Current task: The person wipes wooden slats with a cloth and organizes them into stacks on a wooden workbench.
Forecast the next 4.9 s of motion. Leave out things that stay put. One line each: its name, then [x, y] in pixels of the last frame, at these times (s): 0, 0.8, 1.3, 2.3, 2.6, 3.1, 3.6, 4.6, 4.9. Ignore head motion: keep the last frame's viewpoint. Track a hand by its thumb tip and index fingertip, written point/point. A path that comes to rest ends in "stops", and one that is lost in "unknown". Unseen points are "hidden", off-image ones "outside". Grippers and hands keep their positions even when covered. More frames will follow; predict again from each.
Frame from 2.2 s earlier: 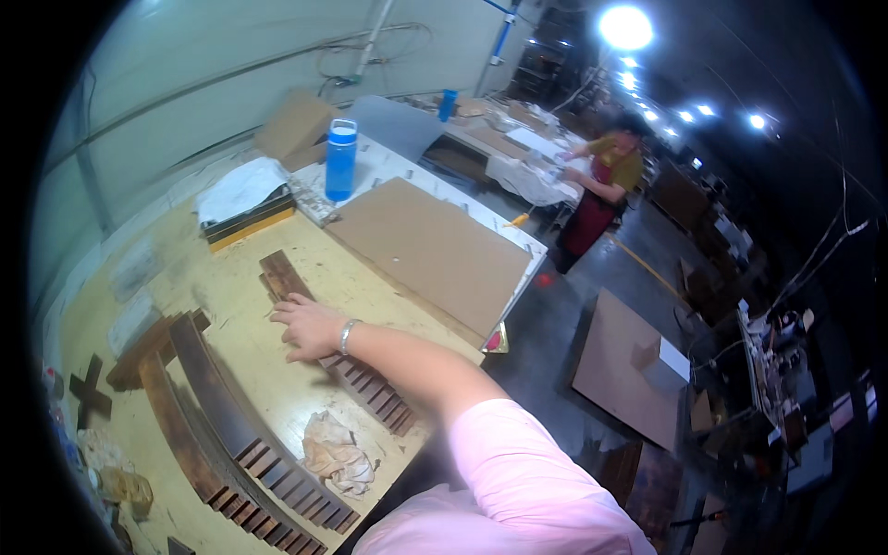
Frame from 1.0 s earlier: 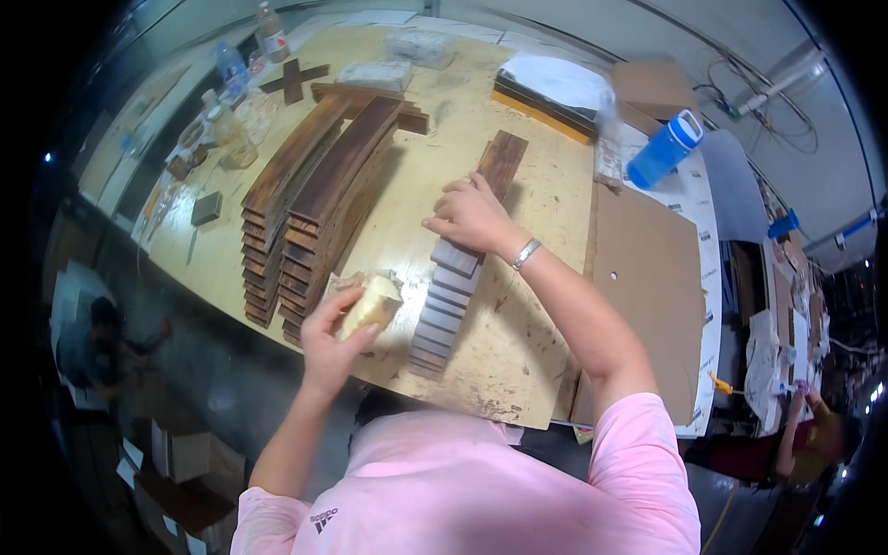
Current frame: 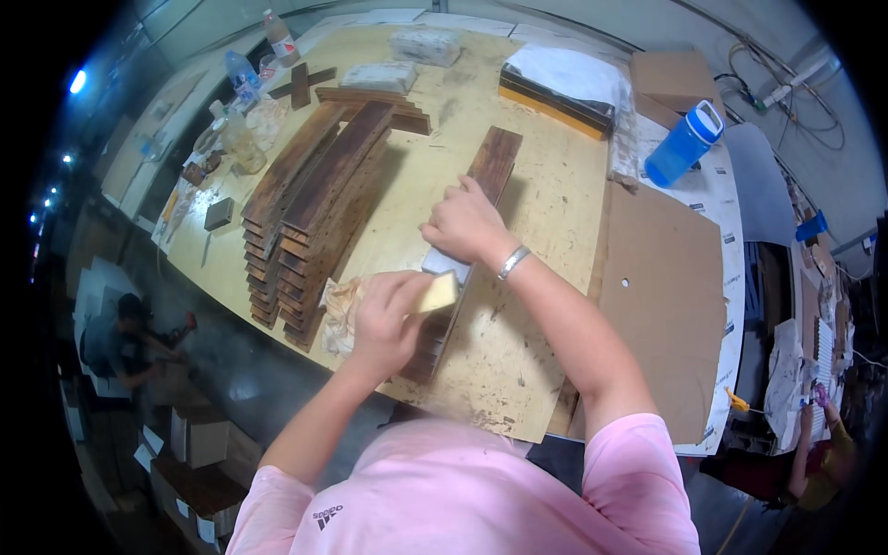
yellow wax block: [436, 294] [437, 320] [373, 294] [413, 341] [421, 345] [402, 343] [379, 340] [379, 366] [399, 384]
left hand: [413, 311]/[427, 279] [408, 320]/[427, 296] [375, 311]/[380, 282] [423, 356]/[416, 329] [408, 356]/[414, 326] [386, 349]/[401, 325] [367, 351]/[376, 325] [381, 378]/[382, 356] [398, 390]/[399, 370]

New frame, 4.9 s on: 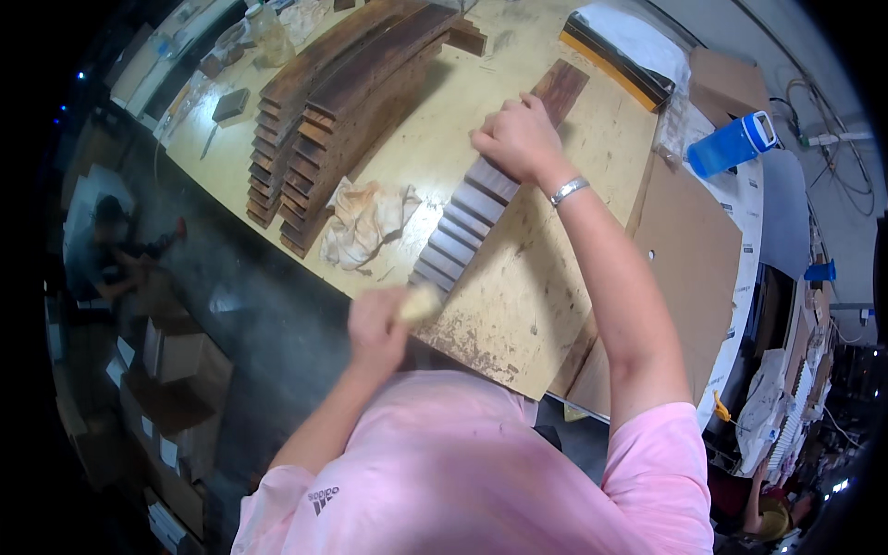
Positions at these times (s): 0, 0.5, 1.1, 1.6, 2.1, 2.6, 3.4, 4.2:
yellow wax block: [419, 304] [430, 331] [386, 298] [266, 208] [214, 163] [191, 124] stops
stained cream cloth: [369, 222] [369, 222] [369, 222] [369, 222] [369, 222] [369, 222] [408, 175] [425, 188]
left hand: [398, 315]/[406, 292] [402, 330]/[414, 309] [375, 310]/[390, 290] [281, 258]/[270, 231] [212, 157]/[206, 165] [206, 126]/[208, 120] [390, 207]/[420, 180] [404, 208]/[429, 193]
right hand: [479, 134]/[493, 150] [480, 133]/[494, 149] [478, 134]/[495, 150] [482, 139]/[497, 155] [499, 155]/[513, 164] [501, 159]/[514, 167] [482, 147]/[499, 161] [475, 139]/[494, 155]

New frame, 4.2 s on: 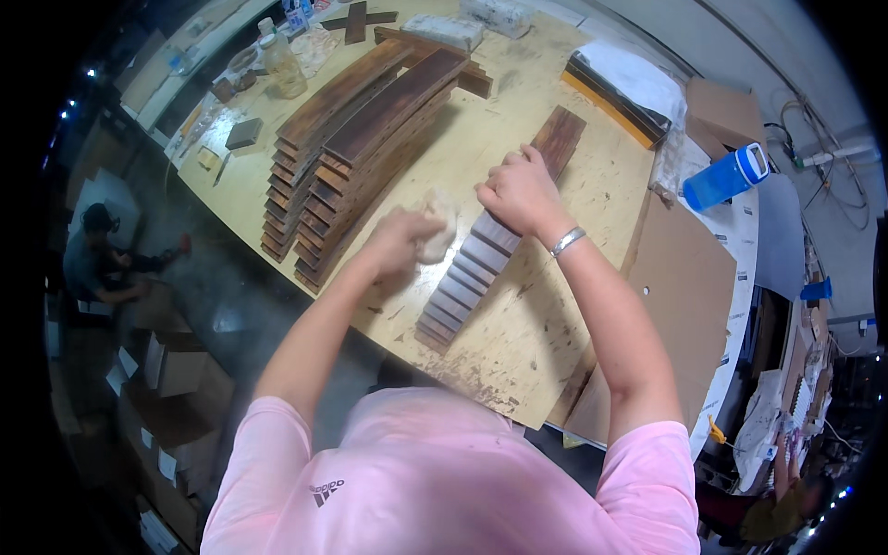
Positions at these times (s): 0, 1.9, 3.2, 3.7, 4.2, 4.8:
stained cream cloth: [434, 230] [434, 354] [430, 290] [417, 267] [380, 299] [373, 332]
left hand: [415, 249]/[438, 236] [414, 363]/[429, 354] [458, 334]/[477, 319] [422, 308]/[452, 288] [346, 309]/[360, 300] [364, 314]/[369, 290]
right hand: [483, 188]/[500, 201] [482, 185]/[498, 195] [479, 182]/[495, 195] [477, 184]/[492, 198] [470, 184]/[479, 188] [375, 358]/[374, 348]

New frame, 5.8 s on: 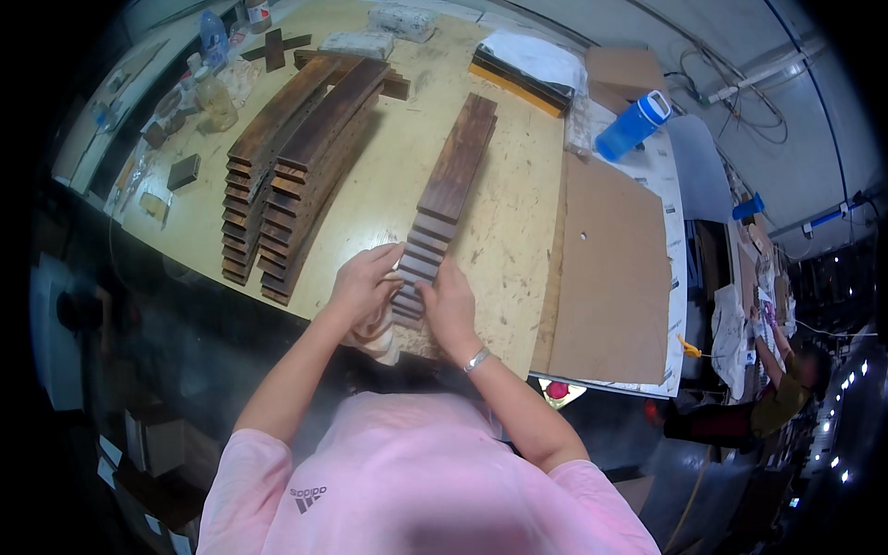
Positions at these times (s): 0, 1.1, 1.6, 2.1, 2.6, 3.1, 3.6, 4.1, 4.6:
stained cream cloth: [375, 326] [385, 315] [426, 310] [410, 310] [412, 346] [396, 343] [399, 339] [398, 337] [331, 362]
left hand: [394, 283]/[401, 246] [367, 304]/[377, 281] [420, 322]/[431, 309] [406, 332]/[416, 309] [398, 360]/[411, 344] [375, 341]/[375, 325] [381, 327]/[387, 300] [382, 326]/[387, 310] [311, 363]/[304, 347]
right hand: [421, 285]/[445, 253] [463, 271]/[480, 247] [408, 180]/[423, 186] [408, 176]/[423, 179] [408, 174]/[421, 180] [410, 173]/[417, 175] [418, 324]/[427, 304] [419, 323]/[431, 302] [427, 348]/[422, 331]

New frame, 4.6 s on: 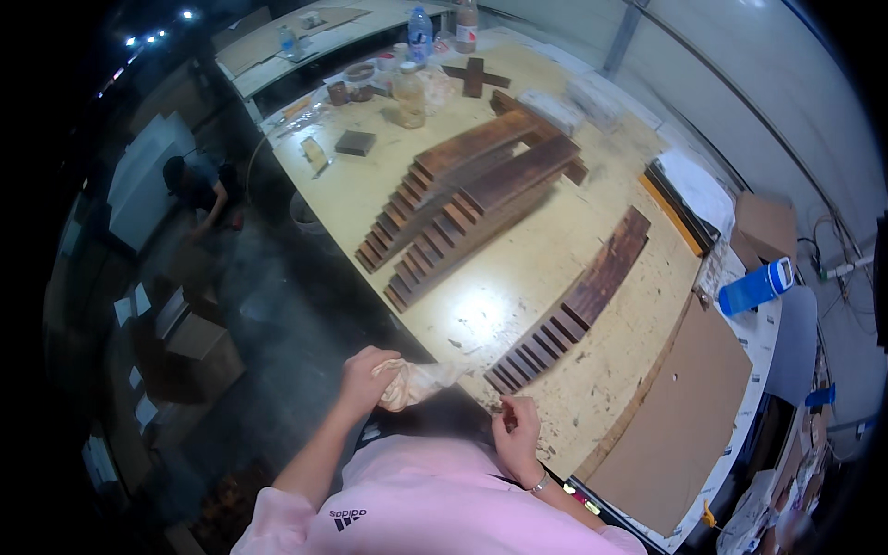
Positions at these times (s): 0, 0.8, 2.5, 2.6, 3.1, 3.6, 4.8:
stained cream cloth: [412, 382] [296, 252] [369, 111] stops
stack of dark brown slats: [483, 211] [483, 211] [483, 211] [483, 211] [483, 211] [483, 211] [499, 226]
stack of amber brown slats: [434, 173] [434, 173] [450, 181] [450, 185] [444, 180] [438, 184] [429, 162]
left hand: [394, 372]/[395, 356] [284, 246]/[283, 232] [437, 172]/[445, 193] [437, 177]/[441, 202] [416, 181]/[426, 201] [401, 185]/[407, 204] [475, 231]/[488, 250]
right hand: [499, 413]/[504, 397] [445, 364]/[453, 353] [402, 214]/[440, 241] [410, 216]/[440, 239] [378, 201]/[408, 213] [425, 191]/[439, 213] [501, 262]/[483, 249]

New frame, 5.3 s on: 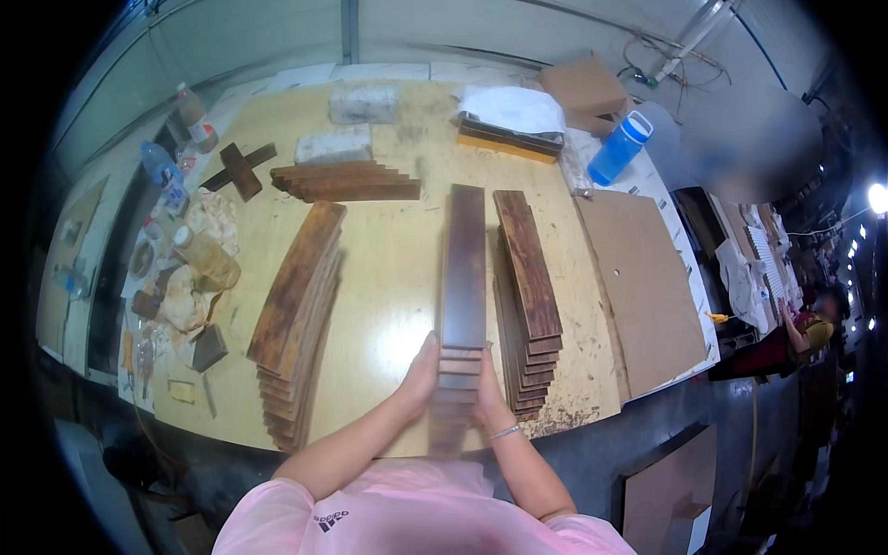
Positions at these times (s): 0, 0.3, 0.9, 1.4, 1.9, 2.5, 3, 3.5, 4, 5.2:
stack of dark brown slats: [461, 316] [476, 306] stops
stack of amber brown slats: [297, 322] [297, 322] [316, 331] [316, 339] [315, 363] [342, 311] [354, 262] [350, 265] [344, 267] [359, 280]
left hand: [433, 337]/[453, 340] [400, 406]/[406, 380] [299, 434]/[286, 415] [326, 463]/[287, 429] [287, 449]/[299, 446] [282, 367]/[285, 319] [335, 245]/[336, 220] [347, 235]/[337, 197] [330, 195]/[322, 172] [346, 149]/[339, 136]
right hand: [487, 344]/[454, 342] [486, 387]/[493, 358] [292, 321]/[315, 312] [284, 345]/[306, 327] [291, 384]/[304, 357] [337, 347]/[332, 336] [325, 292]/[325, 285] [303, 310]/[296, 335] [347, 209]/[361, 190] [404, 168]/[406, 163]

